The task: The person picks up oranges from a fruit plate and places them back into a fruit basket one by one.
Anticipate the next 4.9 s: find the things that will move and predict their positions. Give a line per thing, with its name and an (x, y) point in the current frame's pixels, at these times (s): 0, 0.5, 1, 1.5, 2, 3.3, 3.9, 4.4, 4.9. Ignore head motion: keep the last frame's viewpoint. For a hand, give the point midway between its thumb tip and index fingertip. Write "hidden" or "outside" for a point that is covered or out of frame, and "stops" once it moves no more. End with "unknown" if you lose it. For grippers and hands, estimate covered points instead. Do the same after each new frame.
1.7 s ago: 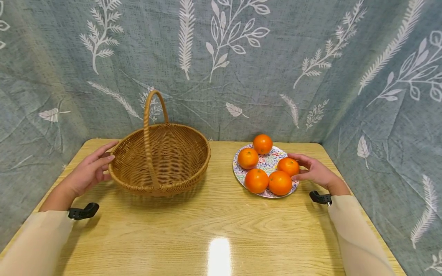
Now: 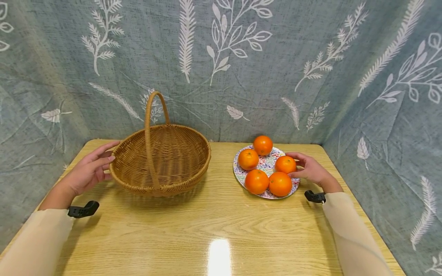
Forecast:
orange: (286, 166) (288, 164) (288, 154) (268, 146) (252, 139) (211, 132) (188, 126) (169, 127) (151, 139)
right hand: (276, 164) (277, 161) (277, 151) (258, 144) (242, 137) (200, 128) (178, 124) (160, 125) (144, 136)

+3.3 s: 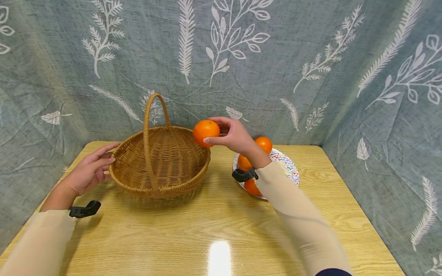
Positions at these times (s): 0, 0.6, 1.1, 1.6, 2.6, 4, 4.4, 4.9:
orange: (207, 133) (184, 127) (164, 127) (146, 139) (144, 160) (158, 163) stops
right hand: (199, 130) (176, 125) (158, 126) (143, 137) (141, 160) (171, 145) (218, 148) (252, 161)

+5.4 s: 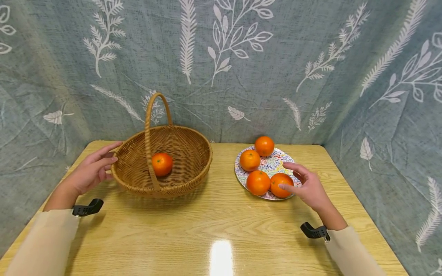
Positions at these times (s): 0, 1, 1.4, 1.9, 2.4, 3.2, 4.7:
orange: (282, 186) (282, 185) (284, 178) (271, 168) (255, 161) (227, 152) (173, 132)
right hand: (270, 173) (267, 181) (269, 174) (258, 165) (243, 158) (217, 148) (165, 126)

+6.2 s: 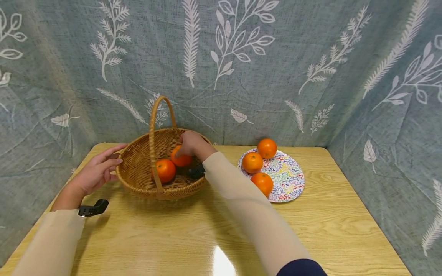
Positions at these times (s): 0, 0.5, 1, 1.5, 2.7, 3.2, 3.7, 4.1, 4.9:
orange: (182, 156) (189, 172) stops
orange: (262, 185) (262, 185) (262, 185) (262, 185) (259, 182) (254, 177) (241, 167) (232, 157) (200, 135)
right hand: (170, 149) (179, 141) (233, 147) (253, 171) (247, 179) (242, 173) (231, 164) (221, 153) (191, 132)

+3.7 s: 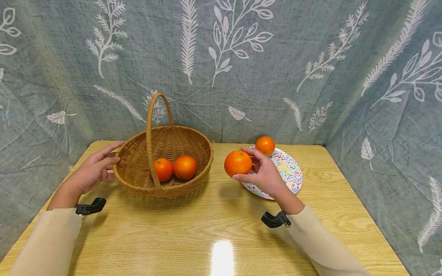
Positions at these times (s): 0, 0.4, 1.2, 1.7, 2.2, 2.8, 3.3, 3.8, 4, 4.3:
orange: (238, 164) (229, 154) (197, 132) (180, 130) (163, 132) (156, 145) (160, 147) (166, 151) (172, 153) (172, 153)
right hand: (228, 162) (219, 151) (188, 130) (171, 127) (154, 129) (148, 141) (152, 143) (162, 148) (163, 139) (167, 137)

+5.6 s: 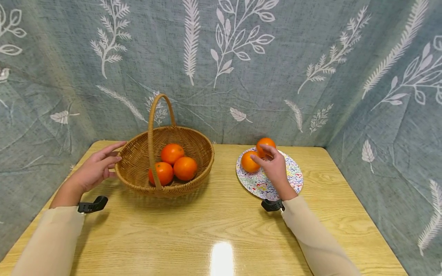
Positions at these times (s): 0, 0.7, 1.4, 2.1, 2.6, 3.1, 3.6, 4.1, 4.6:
orange: (251, 162) (251, 162) (251, 163) (253, 163) (249, 158) (242, 151) (222, 141) (200, 138) (179, 138)
right hand: (246, 150) (241, 155) (241, 156) (242, 157) (239, 153) (230, 147) (211, 137) (190, 134) (169, 133)

